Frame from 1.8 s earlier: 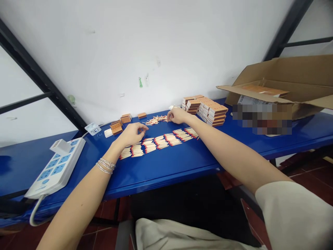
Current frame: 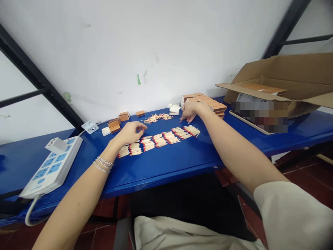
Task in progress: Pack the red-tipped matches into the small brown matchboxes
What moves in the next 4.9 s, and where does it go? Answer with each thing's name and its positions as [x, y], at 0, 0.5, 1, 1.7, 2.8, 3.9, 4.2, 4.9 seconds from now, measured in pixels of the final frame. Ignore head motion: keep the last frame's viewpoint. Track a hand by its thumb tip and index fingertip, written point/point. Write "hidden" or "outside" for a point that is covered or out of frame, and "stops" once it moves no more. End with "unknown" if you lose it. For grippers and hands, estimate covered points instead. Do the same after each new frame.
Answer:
left hand: [142, 131]/[147, 130] [142, 132]/[147, 130] [142, 132]/[147, 131] [141, 132]/[146, 130] [134, 129]/[138, 126] [133, 131]/[136, 130] [136, 134]/[137, 133] [130, 135]/[131, 134]

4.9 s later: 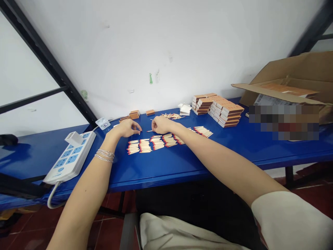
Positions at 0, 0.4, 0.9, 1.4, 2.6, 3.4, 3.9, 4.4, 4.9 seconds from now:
red-tipped match: [150, 131] [141, 136] [144, 139] [144, 138] hidden hidden hidden hidden hidden
red-tipped match: hidden hidden hidden hidden hidden hidden [159, 122] [166, 132] hidden
left hand: [140, 132]/[141, 132] [135, 135]/[132, 135] [138, 138]/[132, 139] [140, 134]/[135, 137] stops
right hand: [157, 131]/[154, 132] [150, 135]/[146, 137] [152, 138]/[147, 139] [166, 119]/[163, 118] [162, 131]/[154, 130] [161, 120]/[160, 119] [161, 123]/[161, 124] [168, 133]/[166, 133] [165, 122]/[161, 120]

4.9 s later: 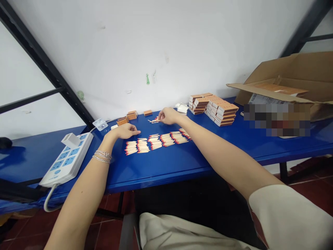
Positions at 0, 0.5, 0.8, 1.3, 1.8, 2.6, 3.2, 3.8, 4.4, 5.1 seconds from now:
red-tipped match: hidden [157, 128] [158, 129] [171, 126] [172, 130] hidden hidden hidden hidden hidden
red-tipped match: hidden hidden hidden hidden hidden hidden [166, 110] [174, 119] [183, 127] hidden
right hand: [163, 122]/[159, 120] [162, 126]/[157, 127] [157, 128]/[158, 128] [175, 126]/[169, 125] [172, 130]/[168, 130] [170, 115]/[168, 113] [170, 112]/[166, 109] [179, 120]/[175, 120] [183, 126]/[186, 125] [173, 119]/[175, 120]

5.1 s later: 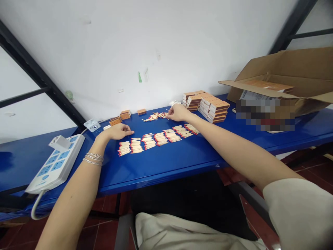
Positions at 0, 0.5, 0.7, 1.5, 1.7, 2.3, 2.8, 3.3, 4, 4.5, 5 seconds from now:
red-tipped match: hidden hidden hidden [174, 115] [175, 118] [149, 120] [136, 131] [124, 141] [124, 141] hidden hidden
red-tipped match: hidden hidden hidden hidden hidden hidden [147, 120] [144, 121] [144, 121] [137, 131] [137, 138]
left hand: [136, 134]/[129, 136] [136, 134]/[129, 136] [137, 134]/[129, 136] [136, 134]/[129, 137] [136, 134]/[128, 137] [151, 122]/[147, 121] [128, 135]/[129, 135] [126, 141]/[127, 141] [127, 141]/[125, 141] [127, 138]/[132, 140] [123, 135]/[129, 135]
right hand: [166, 118]/[169, 118] [187, 121]/[185, 122] [188, 121]/[185, 122] [176, 117]/[175, 115] [180, 119]/[178, 119] [150, 120]/[149, 122] [153, 119]/[149, 119] [149, 121]/[147, 121] [149, 120]/[145, 121] [136, 128]/[136, 127] [139, 136]/[136, 137]

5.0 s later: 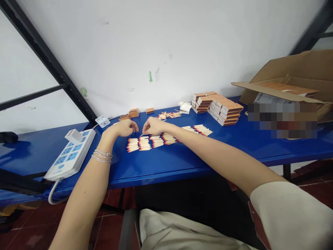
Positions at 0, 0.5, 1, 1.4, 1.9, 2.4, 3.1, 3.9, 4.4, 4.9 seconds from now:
red-tipped match: hidden hidden [162, 121] [162, 121] [155, 131] [156, 133] hidden hidden hidden hidden
red-tipped match: hidden hidden hidden hidden hidden hidden [159, 115] [166, 131] stops
left hand: [132, 132]/[137, 132] [135, 132]/[139, 133] [141, 133]/[146, 136] [140, 133]/[145, 135] stops
right hand: [147, 134]/[143, 134] [150, 124]/[149, 124] [161, 116]/[159, 117] [163, 121]/[162, 121] [160, 130]/[155, 131] [168, 118]/[163, 116] [163, 115]/[156, 113] [164, 130]/[165, 128] [166, 131]/[165, 131] [167, 130]/[165, 131]

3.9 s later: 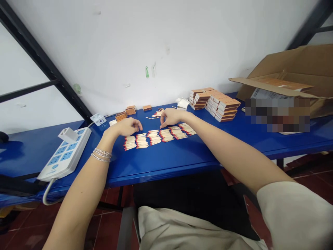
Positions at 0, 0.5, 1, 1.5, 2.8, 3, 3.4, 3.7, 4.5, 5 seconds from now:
red-tipped match: hidden hidden hidden [170, 116] [173, 126] [173, 126] [173, 126] [173, 126] hidden hidden
red-tipped match: hidden hidden hidden hidden hidden hidden hidden [177, 117] [182, 123] [183, 122]
right hand: [161, 128]/[162, 126] [164, 128]/[162, 128] [165, 127]/[163, 129] [171, 118]/[170, 116] [175, 117]/[171, 115] [175, 115]/[172, 112] [176, 115]/[174, 114] [182, 118]/[176, 116] [181, 124]/[179, 122] [185, 122]/[186, 120]

